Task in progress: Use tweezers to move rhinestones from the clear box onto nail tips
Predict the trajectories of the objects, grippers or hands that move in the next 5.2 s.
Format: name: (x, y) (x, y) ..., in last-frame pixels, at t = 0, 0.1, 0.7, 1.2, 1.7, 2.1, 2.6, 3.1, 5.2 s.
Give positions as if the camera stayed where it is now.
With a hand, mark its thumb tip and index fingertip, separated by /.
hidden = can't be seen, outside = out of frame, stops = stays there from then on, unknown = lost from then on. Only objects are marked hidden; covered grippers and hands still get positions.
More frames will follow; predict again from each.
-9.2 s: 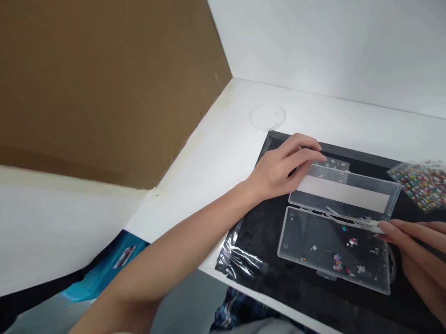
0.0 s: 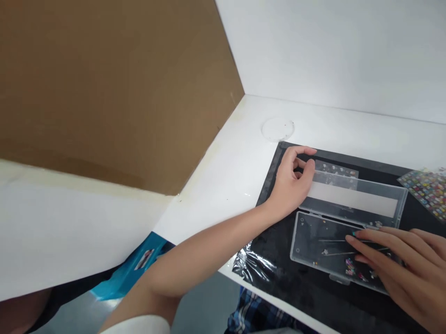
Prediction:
clear plastic hinged box: (347, 227) (347, 227) (347, 227) (347, 227) (347, 227) (347, 227) (347, 227) (350, 224) (305, 191)
curved metal tweezers: hidden (346, 246) (374, 250) stops
left hand: (312, 161)/(314, 155) (311, 163)/(314, 155) (308, 166)/(314, 157) (304, 166)/(312, 153) (305, 165)/(316, 155) (306, 164)/(316, 156) (307, 162)/(316, 156) (319, 153)/(308, 148) (292, 137)/(288, 136)

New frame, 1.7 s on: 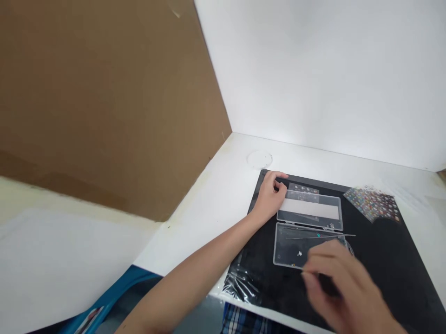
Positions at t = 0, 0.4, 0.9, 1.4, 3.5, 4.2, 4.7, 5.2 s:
clear plastic hinged box: (310, 228) (310, 228) (310, 228) (310, 224) (282, 208) (275, 204) (272, 205) (286, 206)
curved metal tweezers: (325, 237) (325, 237) (325, 237) (325, 237) (325, 237) (325, 237) (325, 237) (326, 203)
wooden stand with nail tips: hidden hidden hidden outside (391, 271) (347, 247) stops
left hand: (280, 186)/(286, 179) (280, 186)/(287, 180) (281, 185)/(286, 179) (288, 177)/(281, 174) (268, 166)/(265, 165) (260, 163)/(259, 162) (266, 162)/(262, 163) (298, 209)/(307, 201)
right hand: (303, 265)/(297, 275) (309, 245)/(300, 243) (337, 222)/(321, 211) (345, 214)/(340, 195) (420, 297)/(435, 271) (373, 245)/(364, 213) (393, 257)/(374, 217) (396, 217)/(430, 200)

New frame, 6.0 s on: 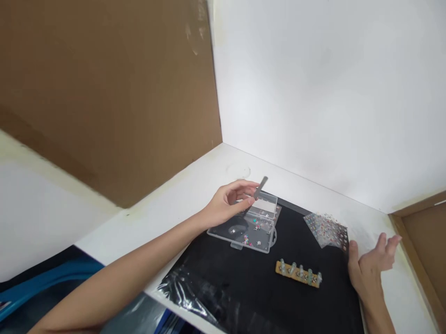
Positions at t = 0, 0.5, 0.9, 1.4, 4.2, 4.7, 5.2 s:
clear plastic hinged box: (247, 221) (247, 221) (247, 221) (248, 222) (245, 206) (242, 211) (239, 213)
curved metal tweezers: (255, 195) (258, 217) (264, 238) (284, 253) hidden hidden (300, 260)
left hand: (256, 201)/(259, 189) (260, 211)/(264, 195) (264, 236)/(273, 211) (241, 187)/(237, 186) (228, 167)/(226, 167) (231, 172)/(231, 173) (235, 177)/(233, 177)
right hand: (350, 241)/(387, 230) (287, 243)/(271, 233) (260, 259)/(247, 244) (281, 251)/(278, 232) unknown

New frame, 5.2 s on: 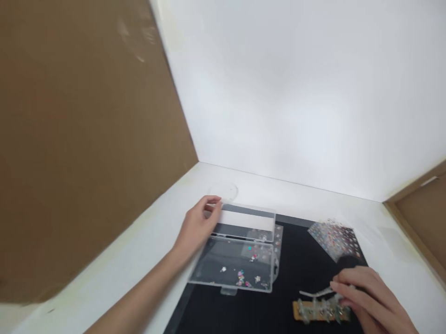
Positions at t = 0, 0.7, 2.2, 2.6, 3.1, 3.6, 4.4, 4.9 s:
curved metal tweezers: (326, 291) (365, 284) (356, 292) (357, 292) (361, 287) (360, 289) outside outside
left hand: (224, 203)/(221, 201) (233, 199)/(225, 199) (225, 202)/(223, 198) (225, 202)/(223, 197) (225, 202)/(223, 197) (225, 203)/(223, 197) (224, 205)/(223, 199) (220, 206)/(221, 202)
right hand: (352, 292)/(336, 283) (373, 284)/(369, 289) (371, 283)/(363, 293) (371, 284)/(364, 293) (379, 282)/(369, 290) (384, 288)/(367, 294) outside outside

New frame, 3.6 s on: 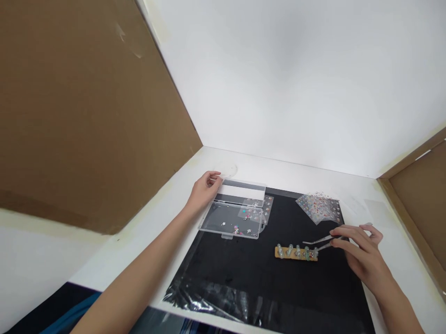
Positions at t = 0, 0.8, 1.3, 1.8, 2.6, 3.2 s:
curved metal tweezers: (326, 242) (331, 286) (335, 287) (337, 290) (332, 285) (332, 286)
right hand: (345, 242)/(330, 245) (347, 304)/(339, 297) (354, 311)/(340, 299) (352, 315)/(341, 304) (343, 306)/(343, 285) (342, 305)/(342, 286)

